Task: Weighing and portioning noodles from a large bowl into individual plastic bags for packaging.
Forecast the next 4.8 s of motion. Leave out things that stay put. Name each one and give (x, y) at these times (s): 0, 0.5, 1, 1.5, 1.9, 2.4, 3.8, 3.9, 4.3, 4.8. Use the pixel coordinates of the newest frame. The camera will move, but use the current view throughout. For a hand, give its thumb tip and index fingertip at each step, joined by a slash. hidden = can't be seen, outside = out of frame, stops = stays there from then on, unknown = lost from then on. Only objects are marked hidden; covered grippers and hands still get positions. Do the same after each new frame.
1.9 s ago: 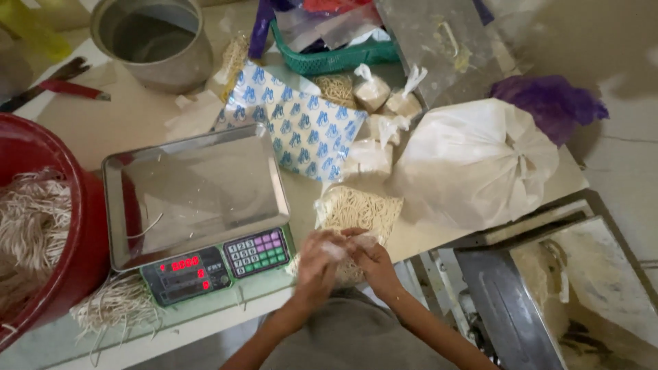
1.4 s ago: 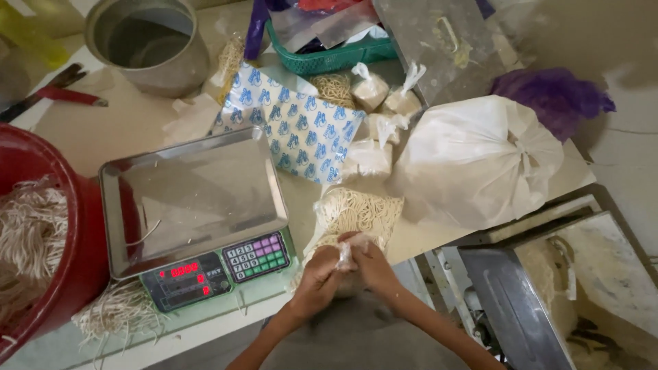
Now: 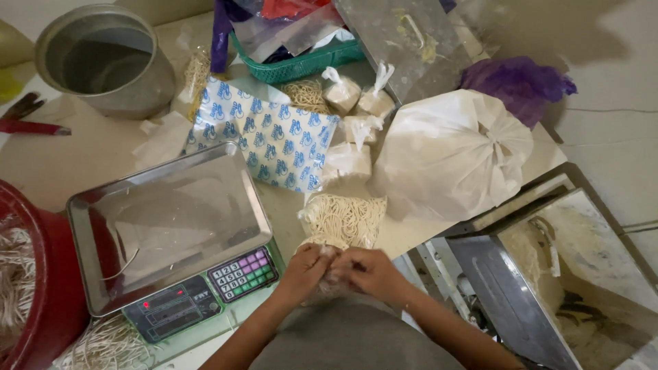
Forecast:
left hand: (330, 252)/(342, 253) (333, 269)/(337, 256) (321, 280)/(323, 280) (319, 264)/(305, 265) (316, 264)/(317, 277) (325, 257)/(310, 270) (303, 264)/(289, 275) (304, 265)/(289, 275) (322, 263)/(320, 273) (322, 267)/(308, 282)
right hand: (336, 271)/(334, 272) (341, 250)/(332, 253) (323, 250)/(322, 258) (321, 271)/(317, 262) (329, 268)/(328, 268) (324, 284)/(317, 271) (344, 278)/(355, 288) (341, 279)/(342, 284) (337, 260)/(340, 281) (344, 272)/(357, 286)

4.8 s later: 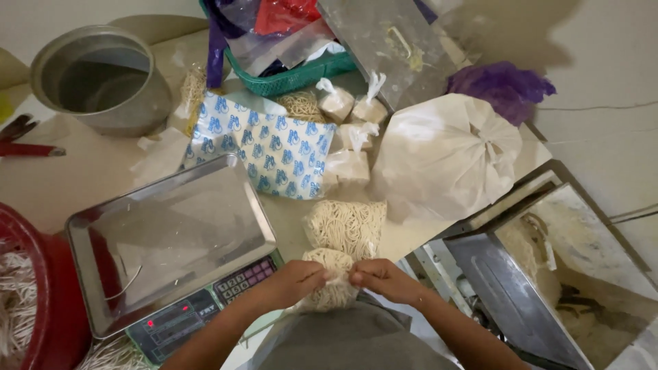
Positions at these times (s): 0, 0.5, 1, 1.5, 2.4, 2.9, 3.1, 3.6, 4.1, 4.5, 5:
knotted clear bag of noodles: (330, 279) (330, 284) (327, 272) (325, 284) (323, 273) (323, 270) (322, 269) (326, 274) (325, 273) (323, 267) (323, 277)
left hand: (330, 271)/(316, 287) (343, 251)/(329, 258) (325, 273)/(327, 266) (342, 281)/(341, 259) (321, 276)/(325, 278) (322, 271)/(324, 271) (324, 271)/(320, 272) (327, 263)/(321, 270) (318, 266)/(308, 276) (326, 299)/(304, 250) (332, 305)/(296, 262)
right hand: (352, 274)/(366, 287) (344, 270)/(339, 279) (343, 264)/(348, 281) (327, 260)/(341, 261) (326, 254)/(327, 259) (330, 268)/(326, 269) (334, 267)/(331, 271) (321, 279)/(326, 272) (335, 280)/(352, 284) (343, 301)/(343, 244) (354, 215)/(348, 218)

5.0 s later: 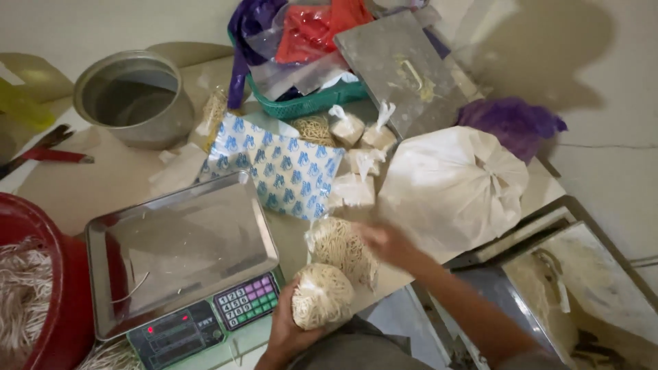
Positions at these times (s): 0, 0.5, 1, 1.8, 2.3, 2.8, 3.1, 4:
knotted clear bag of noodles: (322, 296) (308, 306) (311, 303) (195, 245) (215, 198) (243, 104) (263, 133) (264, 162)
open clear plastic bag: hidden hidden hidden hidden (339, 171) (346, 124) (370, 46) (324, 135)
left hand: (328, 325)/(296, 278) (301, 330)/(269, 283) (289, 319)/(265, 279) (147, 267)/(142, 226) (168, 186)/(179, 169) (246, 122)/(227, 78) (275, 146)/(294, 113) (281, 112)/(283, 113)
right hand: (356, 236)/(350, 239) (331, 185)/(321, 180) (328, 186)/(314, 186) (323, 175)/(312, 172) (343, 181)/(348, 185) (388, 82)/(383, 82) (468, 25)/(465, 40) (349, 119)/(352, 118)

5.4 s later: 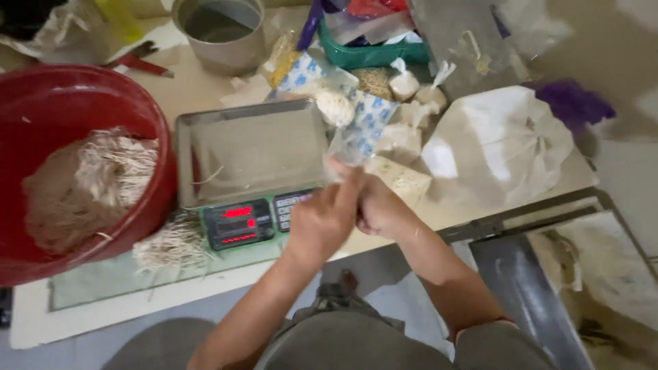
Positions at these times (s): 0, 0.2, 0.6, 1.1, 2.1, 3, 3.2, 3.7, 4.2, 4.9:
open clear plastic bag: (347, 170) (325, 165) (304, 174) (196, 111) outside outside outside (27, 109) outside outside
bunch of loose pale noodles: (116, 170) (116, 170) (116, 170) (116, 170) (131, 173) (38, 185) (78, 166) (69, 107) (0, 175) (4, 167)
left hand: (353, 188)/(358, 172) (334, 238)/(344, 225) (301, 257)/(318, 247) (130, 141)/(138, 125) outside outside (1, 132)/(14, 114) (32, 172)/(42, 165) outside outside
right hand: (350, 185)/(333, 184) (349, 154)/(332, 159) (270, 134)/(309, 107) (177, 136)/(185, 123) (71, 223)/(116, 188) outside/(2, 159) (24, 126)/(36, 136) (17, 137)/(33, 146) (96, 207)/(104, 164) (41, 175)/(53, 153)

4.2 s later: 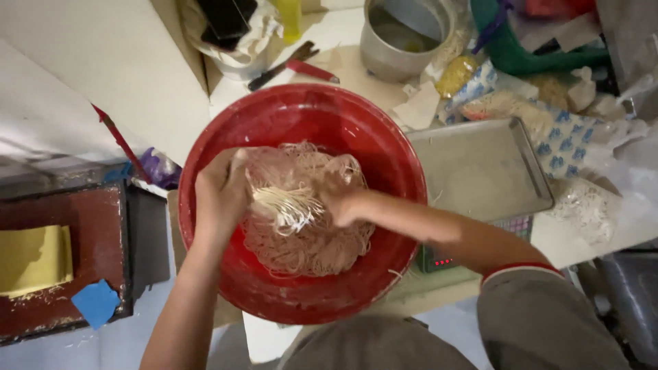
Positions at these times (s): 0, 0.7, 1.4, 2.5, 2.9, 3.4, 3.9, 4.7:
open clear plastic bag: (269, 187) (236, 176) (290, 183) (190, 187) (198, 191) (296, 182) (299, 209) (247, 181)
bunch of loose pale noodles: (286, 203) (296, 196) (272, 185) (240, 215) (267, 214) (300, 173) (291, 209) (255, 180)
left hand: (245, 155)/(256, 152) (201, 142)/(224, 132) (337, 211)/(338, 214) (85, 81)/(139, 92) (121, 123)/(153, 132) (273, 160)/(273, 154) (330, 215)/(329, 210) (183, 134)/(198, 142)
right hand: (324, 224)/(316, 178) (337, 207)/(324, 179) (272, 200)/(278, 205) (303, 226)/(286, 220) (363, 232)/(351, 227) (301, 181)/(302, 182) (296, 205)/(289, 207) (264, 230)/(251, 178)

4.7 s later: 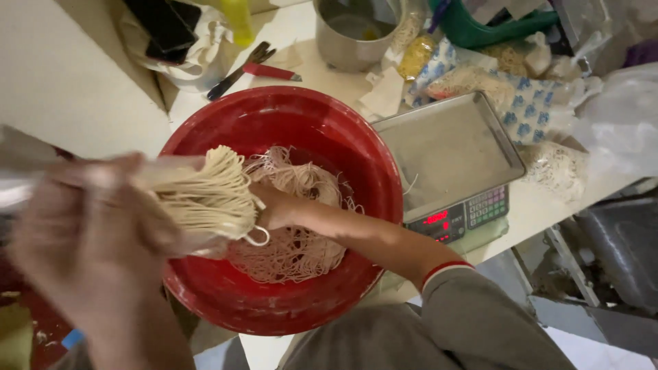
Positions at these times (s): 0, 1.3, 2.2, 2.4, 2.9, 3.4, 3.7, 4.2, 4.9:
open clear plastic bag: (195, 203) (262, 232) (180, 193) (223, 204) (237, 206) (228, 221) (178, 215) (218, 211) (278, 220)
bunch of loose pale noodles: (206, 200) (267, 236) (223, 208) (258, 209) (241, 203) (239, 224) (188, 213) (257, 217) (281, 220)
left hand: (113, 165)/(130, 172) (272, 205)/(266, 215) (94, 123)/(118, 143) (189, 163)/(198, 170) (215, 189)/(222, 182) (178, 195)/(192, 198) (97, 182)/(119, 202) (158, 176)/(173, 193) (264, 210)/(271, 208)
right hand: (240, 243)/(219, 193) (219, 230)/(205, 226) (300, 234)/(293, 223) (321, 208)/(286, 177) (244, 221)/(234, 215) (260, 220)/(244, 215) (260, 276)/(221, 208) (340, 184)/(347, 191) (265, 233)/(264, 239)

